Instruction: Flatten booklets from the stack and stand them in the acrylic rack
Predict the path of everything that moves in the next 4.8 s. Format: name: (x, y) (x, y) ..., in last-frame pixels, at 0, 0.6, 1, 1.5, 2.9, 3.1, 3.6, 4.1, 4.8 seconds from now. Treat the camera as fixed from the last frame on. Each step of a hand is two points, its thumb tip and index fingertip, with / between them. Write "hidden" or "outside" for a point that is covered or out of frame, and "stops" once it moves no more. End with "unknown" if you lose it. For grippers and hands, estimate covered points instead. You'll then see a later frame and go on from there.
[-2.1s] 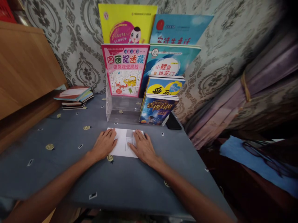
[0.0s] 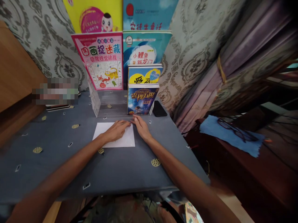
white booklet with gray line pattern: (114, 134) (113, 137) (115, 133) (115, 134) (116, 144) (114, 163) (108, 179) (113, 144) (112, 142)
left hand: (123, 128)/(131, 127) (128, 134)/(133, 132) (127, 127)/(132, 125) (128, 141)/(136, 141) (106, 149)/(107, 134) (103, 168)/(106, 145) (94, 172)/(103, 156) (94, 134)/(100, 130) (114, 134)/(117, 130)
right hand: (135, 118)/(131, 114) (133, 120)/(130, 117) (134, 119)/(131, 116) (133, 120)/(131, 117) (125, 145)/(124, 134) (130, 185)/(125, 154) (137, 182)/(126, 178) (132, 149)/(127, 151) (120, 141)/(114, 141)

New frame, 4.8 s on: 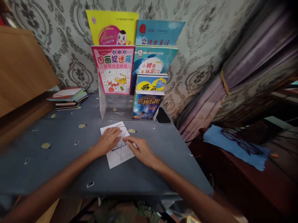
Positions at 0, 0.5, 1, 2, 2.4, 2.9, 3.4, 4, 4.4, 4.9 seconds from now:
white booklet with gray line pattern: (116, 143) (117, 141) (117, 142) (116, 141) (117, 141) (117, 140) (116, 141) (120, 144) (127, 136) (130, 136)
left hand: (119, 136)/(122, 132) (114, 140)/(116, 132) (113, 138)/(113, 129) (100, 169)/(107, 163) (115, 171)/(121, 161) (129, 160)/(134, 155) (124, 130)/(127, 127) (119, 129)/(122, 125) (111, 133)/(107, 133) (120, 151)/(110, 155)
right hand: (125, 143)/(119, 142) (116, 136)/(111, 128) (117, 132)/(117, 125) (120, 132)/(120, 125) (120, 132)/(120, 125) (123, 128)/(120, 124) (130, 122)/(127, 118) (130, 122)/(127, 119) (126, 126)/(121, 122) (118, 137)/(114, 132)

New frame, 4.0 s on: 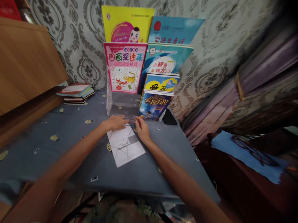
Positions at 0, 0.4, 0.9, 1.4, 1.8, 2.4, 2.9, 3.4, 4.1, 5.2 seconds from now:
white booklet with gray line pattern: (124, 142) (133, 135) (136, 135) (133, 134) (134, 134) (133, 134) (134, 134) (134, 134) (132, 135) (121, 121)
left hand: (124, 127)/(127, 124) (117, 130)/(113, 130) (125, 149)/(115, 152) (122, 124)/(126, 122) (124, 126)/(126, 123) (126, 134)/(130, 130) (126, 149)/(133, 145) (125, 143)/(128, 135) (123, 123)/(121, 119) (108, 114)/(109, 110)
right hand: (136, 121)/(133, 117) (132, 124)/(127, 120) (123, 135)/(120, 130) (123, 134)/(118, 129) (129, 128)/(127, 123) (141, 128)/(139, 122) (140, 135)/(138, 128) (143, 149)/(139, 142) (143, 143)/(139, 137) (134, 125)/(131, 126)

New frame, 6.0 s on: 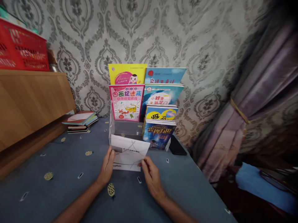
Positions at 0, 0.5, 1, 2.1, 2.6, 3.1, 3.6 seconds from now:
white booklet with gray line pattern: (128, 154) (129, 156) (126, 147) (127, 108) stops
left hand: (114, 150)/(113, 145) (116, 152)/(118, 148) (115, 145)/(115, 145) (115, 108)/(116, 110) (116, 107)/(111, 103) (115, 99)/(115, 100) (115, 100)/(115, 101)
right hand: (142, 161)/(138, 164) (143, 162)/(138, 164) (142, 151)/(138, 155) (136, 114)/(139, 102) (136, 116)/(136, 104) (136, 117)/(136, 105) (136, 127)/(134, 117)

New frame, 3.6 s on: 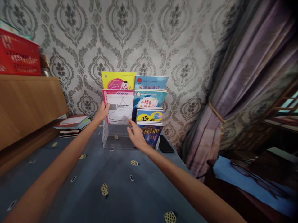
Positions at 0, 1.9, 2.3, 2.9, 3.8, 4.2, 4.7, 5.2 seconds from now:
reddish-brown booklet with pale pink panel: (71, 121) (72, 120) (72, 121) (70, 127) (80, 159) (80, 169) (91, 190) (119, 183)
left hand: (108, 103)/(108, 105) (75, 128)/(76, 128) (73, 128)/(72, 130) (68, 139)/(73, 134) (77, 148)/(75, 143) (80, 156)/(80, 149) (92, 172)/(94, 160) (112, 168)/(114, 157)
right hand: (128, 128)/(126, 119) (122, 159)/(120, 154) (122, 160)/(119, 156) (121, 160)/(118, 157) (121, 161)/(117, 159) (121, 162)/(116, 160) (117, 166)/(113, 161) (115, 169)/(110, 160)

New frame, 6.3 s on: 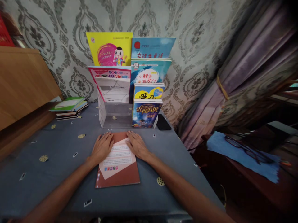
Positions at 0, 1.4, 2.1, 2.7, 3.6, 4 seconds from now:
left hand: (112, 140)/(114, 135) (126, 147)/(128, 140) (125, 147)/(128, 140) (110, 141)/(111, 135) (110, 198)/(121, 184) (136, 197)/(141, 182)
right hand: (127, 141)/(125, 134) (130, 140)/(125, 135) (136, 166)/(129, 162) (141, 189)/(131, 185) (140, 190)/(130, 185) (144, 182)/(135, 168)

